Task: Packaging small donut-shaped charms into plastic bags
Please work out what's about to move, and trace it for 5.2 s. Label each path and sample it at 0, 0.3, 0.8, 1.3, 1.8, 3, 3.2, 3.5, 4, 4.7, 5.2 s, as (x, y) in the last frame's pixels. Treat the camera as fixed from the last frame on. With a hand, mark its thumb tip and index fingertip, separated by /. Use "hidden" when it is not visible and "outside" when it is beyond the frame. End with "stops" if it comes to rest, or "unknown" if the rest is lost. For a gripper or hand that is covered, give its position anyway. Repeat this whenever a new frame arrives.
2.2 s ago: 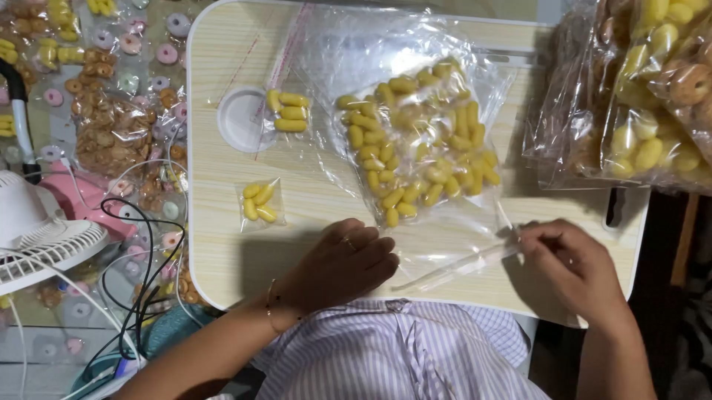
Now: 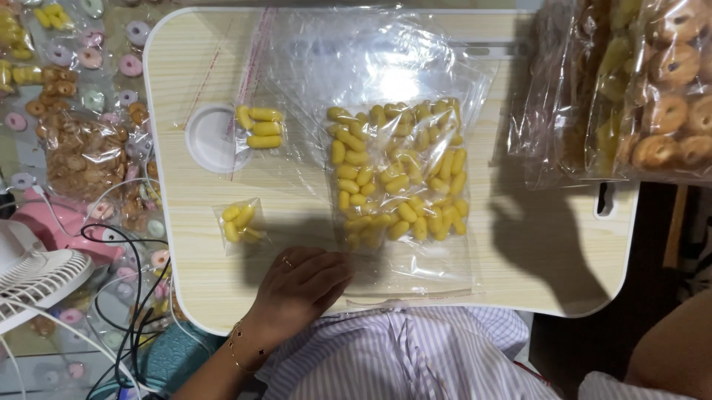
large bag of yellow charms: (400, 178) (401, 175) (402, 176) (400, 176) (401, 176) (403, 172) (402, 171) (399, 168) (470, 150) outside outside
left hand: (348, 276)/(349, 271) (347, 277)/(349, 273) (340, 276)/(343, 270) (337, 277)/(345, 272) (338, 265)/(341, 261) (339, 224)/(331, 219) (338, 222)/(333, 220) (354, 234)/(350, 228) (416, 273)/(420, 198) (692, 203)/(647, 106) outside

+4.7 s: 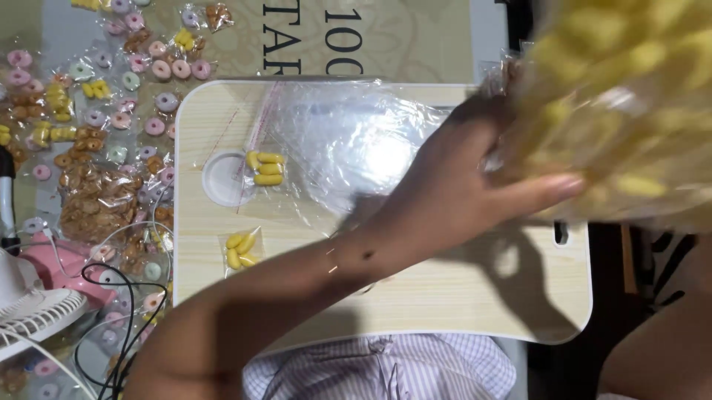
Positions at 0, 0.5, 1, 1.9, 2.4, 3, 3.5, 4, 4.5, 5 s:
large bag of yellow charms: (623, 111) (648, 104) (565, 103) stops
small packet of yellow charms: (265, 168) (265, 168) (265, 168) (230, 177) (234, 181) (240, 186) stops
empty clear plastic bag: (362, 144) (362, 144) (362, 144) (350, 152) (368, 165) (359, 152) stops
left hand: (574, 193)/(549, 139) (644, 115)/(603, 56) (461, 265)/(474, 208) (276, 202)/(258, 177) (266, 199)/(258, 186) (121, 209)/(114, 193) (206, 262)/(207, 255) (177, 256)/(158, 243) (182, 245)/(172, 246) (153, 195)/(145, 195)

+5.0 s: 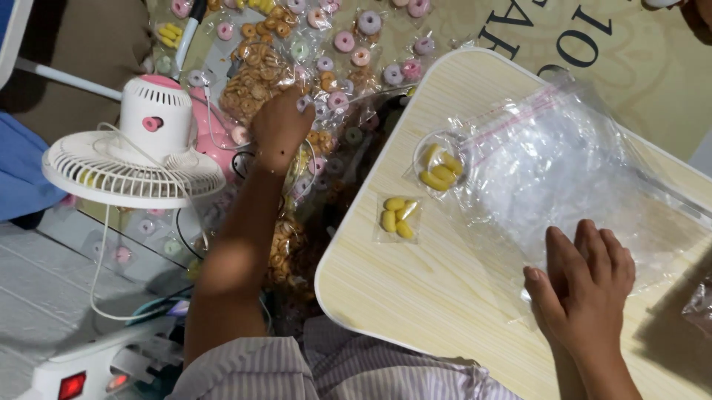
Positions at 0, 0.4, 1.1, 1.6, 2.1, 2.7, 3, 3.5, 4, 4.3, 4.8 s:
left hand: (309, 109)/(299, 105) (375, 93)/(370, 59) (342, 94)/(347, 74) (302, 178)/(303, 177) (268, 206)/(254, 217) (272, 69)/(269, 69) (286, 115)/(285, 110) (252, 213)/(257, 202) (232, 231)/(243, 215) (257, 218)/(265, 207) (360, 108)/(368, 86)

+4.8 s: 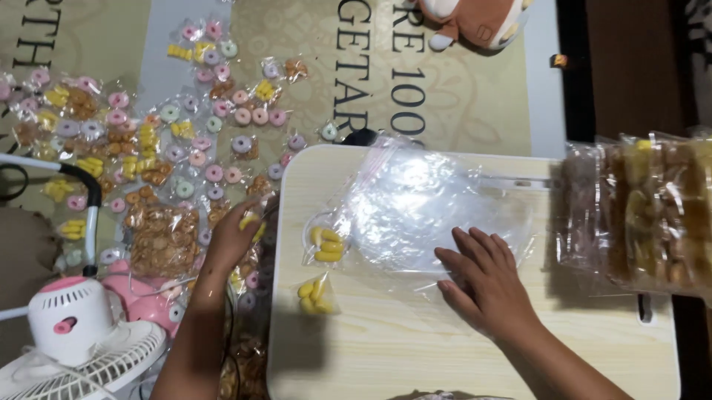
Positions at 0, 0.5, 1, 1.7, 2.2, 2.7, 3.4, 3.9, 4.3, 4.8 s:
small packet of yellow charms: (253, 226) hidden hidden (344, 269) (370, 311) (370, 311) (370, 311) (370, 311) hidden hidden
small packet of yellow charms: (266, 90) (266, 90) (274, 99) (370, 254) (414, 280) (414, 280) (414, 280) (414, 280) (426, 270) hidden
left hand: (258, 219)/(259, 198) (274, 119)/(278, 121) (275, 111)/(265, 100) (352, 267)/(357, 230) (357, 304)/(336, 257) (167, 150)/(152, 139) (163, 134)/(138, 128) (279, 196)/(240, 159) (421, 351)/(445, 296) (201, 173)/(196, 161)
right hand: (442, 286)/(440, 253) (453, 286)/(449, 252) (459, 291)/(457, 256) (441, 280)/(437, 246) (466, 273)/(450, 253) (455, 280)/(448, 261) (475, 286)/(472, 271) (460, 282)/(452, 263) stops

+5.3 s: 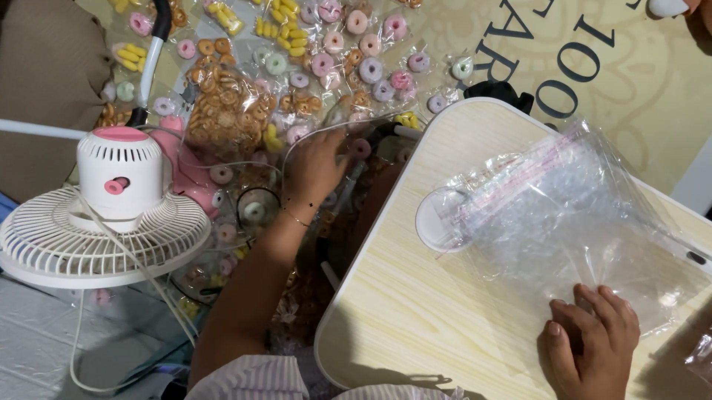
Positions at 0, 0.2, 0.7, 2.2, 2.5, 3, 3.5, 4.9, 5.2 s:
wrapped pink donut charm: (360, 148) (362, 147) (378, 170) (527, 335) stops
wrapped mint green donut charm: (348, 189) (349, 197) (353, 219) (484, 384) stops
wrapped lavender donut charm: (370, 70) (370, 70) (370, 70) (382, 77) (527, 255) stops
wrapped lavender donut charm: (384, 90) (384, 90) (384, 90) (401, 121) (483, 283) stops
wrapped dark pink donut charm: (402, 81) (402, 81) (402, 81) hidden hidden (421, 64) (351, 48) (445, 265) (445, 265)
wrapped mauve donut charm: (418, 62) (418, 62) (418, 62) hidden hidden hidden (371, 15) (478, 231) (478, 231)
wrapped mint green donut charm: (462, 68) (462, 68) (462, 68) (462, 68) (462, 68) (462, 68) (462, 68) (471, 76) (437, 21)
left hand: (327, 155)/(342, 129) (347, 155)/(353, 128) (386, 208)/(396, 142) (399, 98)/(413, 76) (456, 67)/(479, 20) (417, 79)/(420, 54) (349, 14)/(370, 35) (473, 83)/(471, 59) (445, 32)/(452, 4)

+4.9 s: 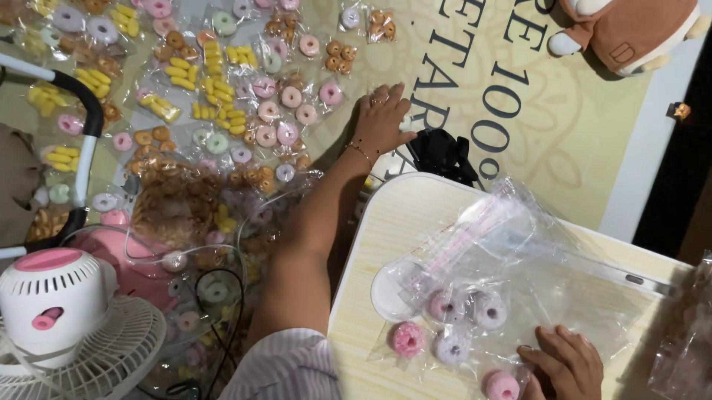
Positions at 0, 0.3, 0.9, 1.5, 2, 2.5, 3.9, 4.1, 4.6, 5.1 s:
wrapped pink donut charm: (502, 387) (502, 387) (502, 387) (502, 387) (502, 387) (502, 387) (502, 387) (502, 387) (473, 399) (478, 389)
wrapped mint green donut charm: (407, 123) (363, 88) outside stops
wrapped pale pink donut charm: hidden hidden hidden (257, 218) hidden hidden outside outside outside outside
wrapped lilac donut charm: hidden hidden hidden hidden hidden hidden (420, 373) (418, 386) (400, 357) (407, 372)
left hand: (410, 131)/(404, 110) (371, 98)/(372, 73) (303, 178)/(298, 142) (276, 162)/(264, 158) (265, 215)/(260, 210) (240, 214)/(239, 207) outside/(428, 356) outside/(413, 386) outside/(429, 397) outside/(412, 370)
right hand: (528, 369)/(525, 352) (527, 370)/(528, 353) (527, 369)/(523, 345) (526, 371)/(524, 346) (525, 367)/(522, 343) (525, 367)/(521, 342) (582, 395)/(589, 376) outside/(516, 368) outside/(476, 370) (502, 383)/(522, 306)

